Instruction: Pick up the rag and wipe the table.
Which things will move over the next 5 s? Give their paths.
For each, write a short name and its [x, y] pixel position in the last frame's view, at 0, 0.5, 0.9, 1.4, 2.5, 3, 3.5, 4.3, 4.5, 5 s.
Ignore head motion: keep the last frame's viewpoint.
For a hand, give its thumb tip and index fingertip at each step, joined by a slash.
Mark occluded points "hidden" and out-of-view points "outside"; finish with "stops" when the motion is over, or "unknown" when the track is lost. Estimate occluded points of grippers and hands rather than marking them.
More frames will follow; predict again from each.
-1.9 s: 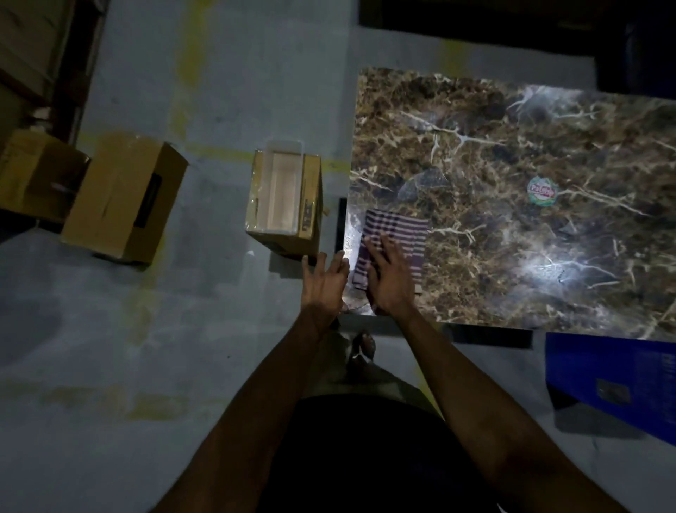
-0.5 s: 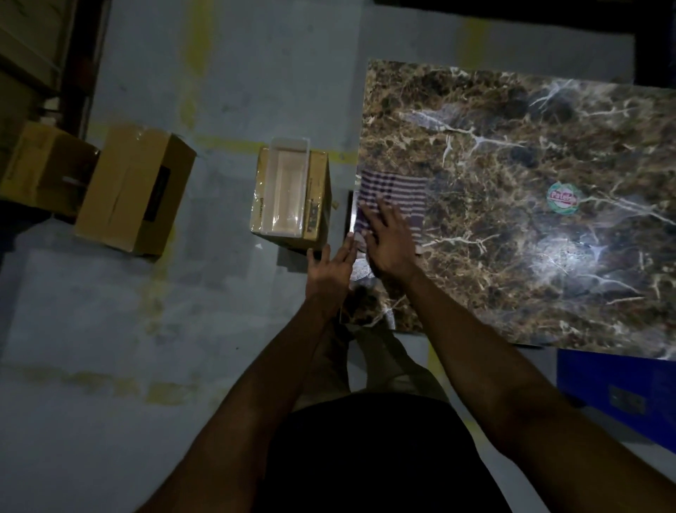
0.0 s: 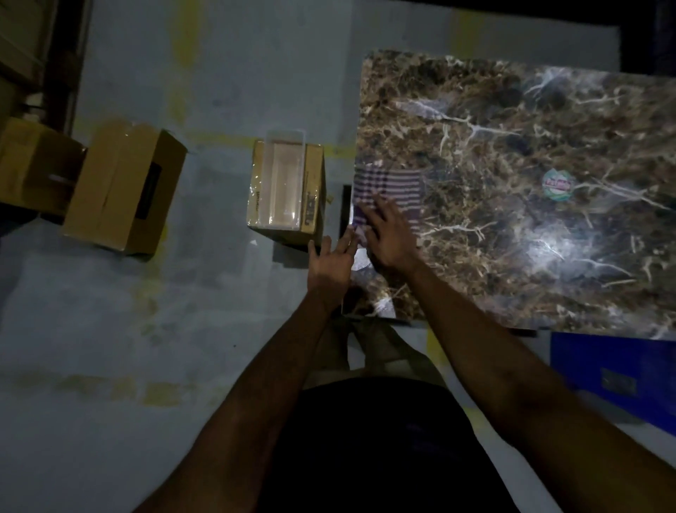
purple and white striped rag: [387, 206] [386, 246] [393, 269] [403, 299] [400, 253] [396, 213] [393, 188] [409, 183] [387, 177] [389, 172]
left hand: [352, 279]/[353, 245] [338, 294]/[352, 265] [352, 309]/[352, 269] [351, 302]/[351, 269] [350, 310]/[336, 245] [358, 273]/[342, 239] [356, 260]/[347, 222] [352, 205]/[351, 202] [350, 193]/[354, 200] [360, 196]/[353, 189]
right hand: [366, 224]/[364, 202] [366, 266]/[363, 241] [370, 284]/[369, 258] [382, 317]/[377, 292] [383, 268]/[378, 246] [378, 228]/[375, 206] [374, 202]/[369, 184] [396, 201]/[385, 184] [375, 197]/[363, 180] [380, 197]/[367, 177]

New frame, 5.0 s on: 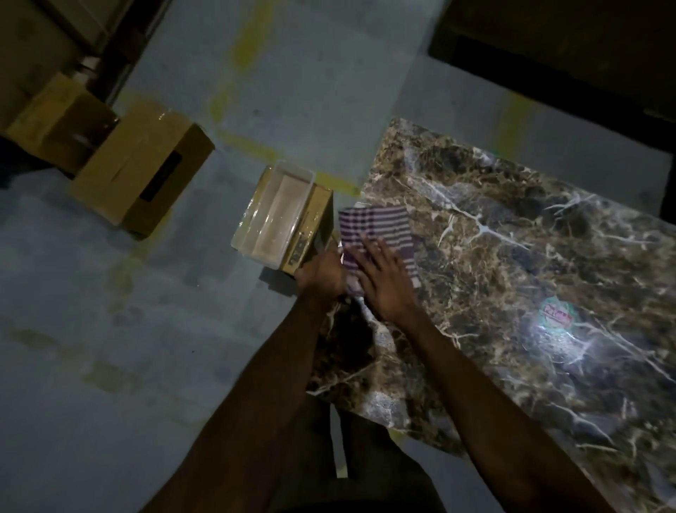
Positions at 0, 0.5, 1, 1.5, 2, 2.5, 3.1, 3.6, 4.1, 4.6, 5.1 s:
purple and white striped rag: [378, 249] [382, 239] [378, 232] [370, 294] [371, 369] [393, 403] [403, 365] [407, 372] [394, 366] [391, 378] [386, 378]
left hand: [343, 261]/[341, 249] [335, 263]/[335, 250] [342, 241]/[341, 208] [337, 264]/[342, 232] [313, 370]/[328, 339] [308, 409]/[329, 375] [357, 349]/[362, 318] [354, 342]/[360, 315] stops
right hand: [361, 271]/[354, 246] [361, 263]/[352, 239] [359, 247]/[362, 221] [346, 310]/[352, 280] [346, 383]/[348, 353] [363, 417]/[368, 384] [376, 366]/[394, 341] [377, 370]/[399, 346] [368, 365]/[385, 340] [361, 378]/[374, 351] [362, 376]/[381, 349]

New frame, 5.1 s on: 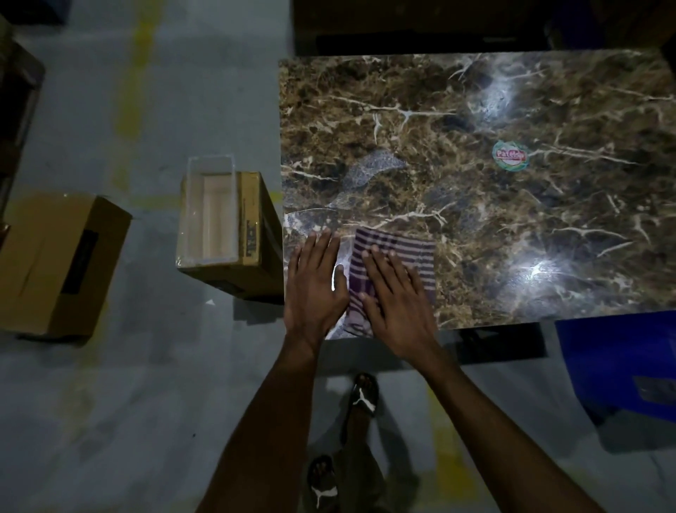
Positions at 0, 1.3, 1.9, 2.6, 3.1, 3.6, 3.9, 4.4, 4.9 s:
purple and white striped rag: [392, 280] [387, 268] [397, 284] [407, 234] [410, 217] [388, 196] [389, 223] [390, 204] [381, 190]
left hand: [337, 265]/[332, 235] [329, 253]/[328, 234] [330, 253]/[326, 220] [331, 252]/[322, 218] [330, 250]/[323, 220] [328, 250]/[322, 219] [326, 247]/[324, 219] [320, 201]/[317, 185] [322, 188]/[316, 158]
right hand: [368, 292]/[373, 256] [358, 274]/[361, 240] [369, 292]/[374, 253] [375, 229]/[394, 199] [380, 216]/[394, 186] [359, 199]/[371, 170] [362, 232]/[367, 197] [365, 215]/[368, 182] [355, 201]/[358, 167]

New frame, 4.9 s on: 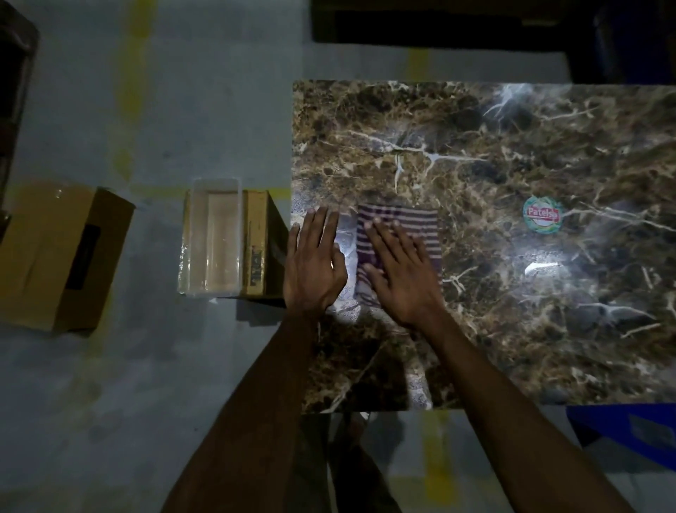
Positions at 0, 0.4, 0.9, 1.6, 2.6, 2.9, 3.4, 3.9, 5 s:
purple and white striped rag: [398, 254] [381, 244] [369, 239] [403, 196] [369, 153] [323, 134] [320, 136] [328, 113] [355, 114]
left hand: [335, 244]/[330, 210] [326, 244]/[326, 216] [315, 237]/[312, 213] [309, 171]/[299, 144] [303, 169]/[289, 145] [301, 171]/[290, 157] [296, 177]/[271, 146] [308, 176]/[298, 149] [327, 172]/[327, 150]
right hand: [369, 264]/[375, 225] [352, 251]/[357, 215] [343, 249]/[345, 212] [377, 198]/[385, 168] [345, 163]/[341, 131] [299, 144]/[294, 116] [298, 153]/[288, 123] [302, 120]/[298, 95] [332, 127]/[323, 104]

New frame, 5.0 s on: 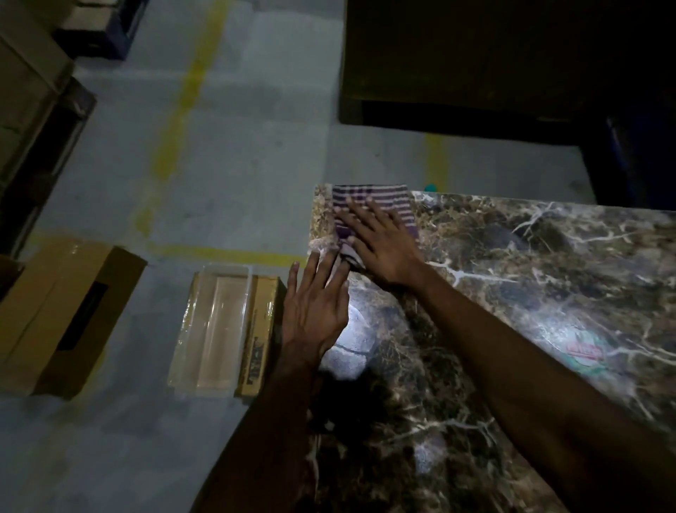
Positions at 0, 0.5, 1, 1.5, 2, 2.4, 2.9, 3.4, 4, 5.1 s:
purple and white striped rag: [375, 225] [403, 248] [408, 241] [417, 276] [410, 324] [455, 348] [465, 427] [457, 452] [430, 452] [450, 482]
left hand: [342, 284]/[344, 259] [346, 286]/[345, 262] [368, 278]/[361, 248] [360, 278]/[359, 252] [359, 314]/[356, 284] [352, 403]/[346, 364] [352, 404]/[346, 364] [351, 403]/[345, 364] stops
right hand: [351, 239]/[343, 212] [376, 257]/[369, 226] [382, 245]/[380, 217] [390, 282]/[390, 249] [382, 335]/[381, 299] [418, 345]/[425, 309] [431, 425]/[432, 381] [425, 456]/[423, 410] [398, 462]/[395, 417] [414, 487]/[415, 439]

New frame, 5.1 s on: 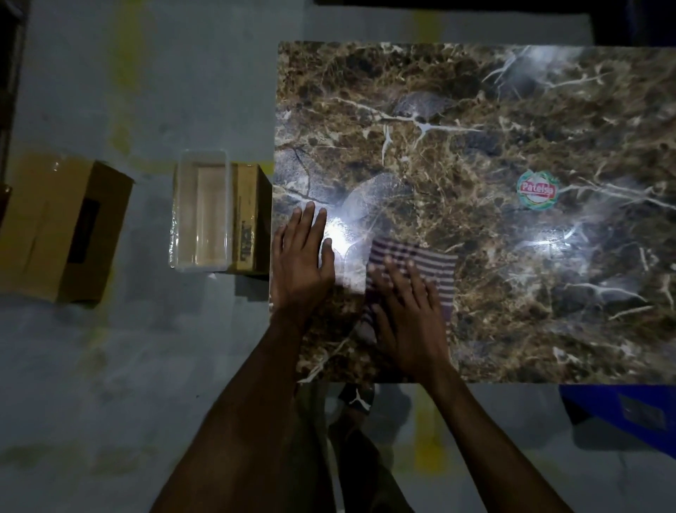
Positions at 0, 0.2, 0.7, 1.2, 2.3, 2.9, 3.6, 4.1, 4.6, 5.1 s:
purple and white striped rag: [409, 295] [388, 278] [400, 296] [416, 311] [414, 319] [433, 365] [452, 316] [451, 303] [458, 290] [469, 280]
left hand: [325, 240]/[319, 208] [324, 241]/[318, 208] [326, 244]/[323, 217] [331, 256]/[336, 238] [363, 303]/[357, 273] [358, 305]/[365, 279] [360, 306]/[362, 276] stops
right hand: [380, 303]/[380, 268] [359, 285]/[362, 249] [370, 301]/[378, 268] [387, 312]/[396, 278] [383, 328]/[389, 287] [406, 373]/[407, 332] [424, 318]/[433, 277] [423, 305]/[433, 265] [428, 291]/[440, 252] [439, 281]/[450, 242]

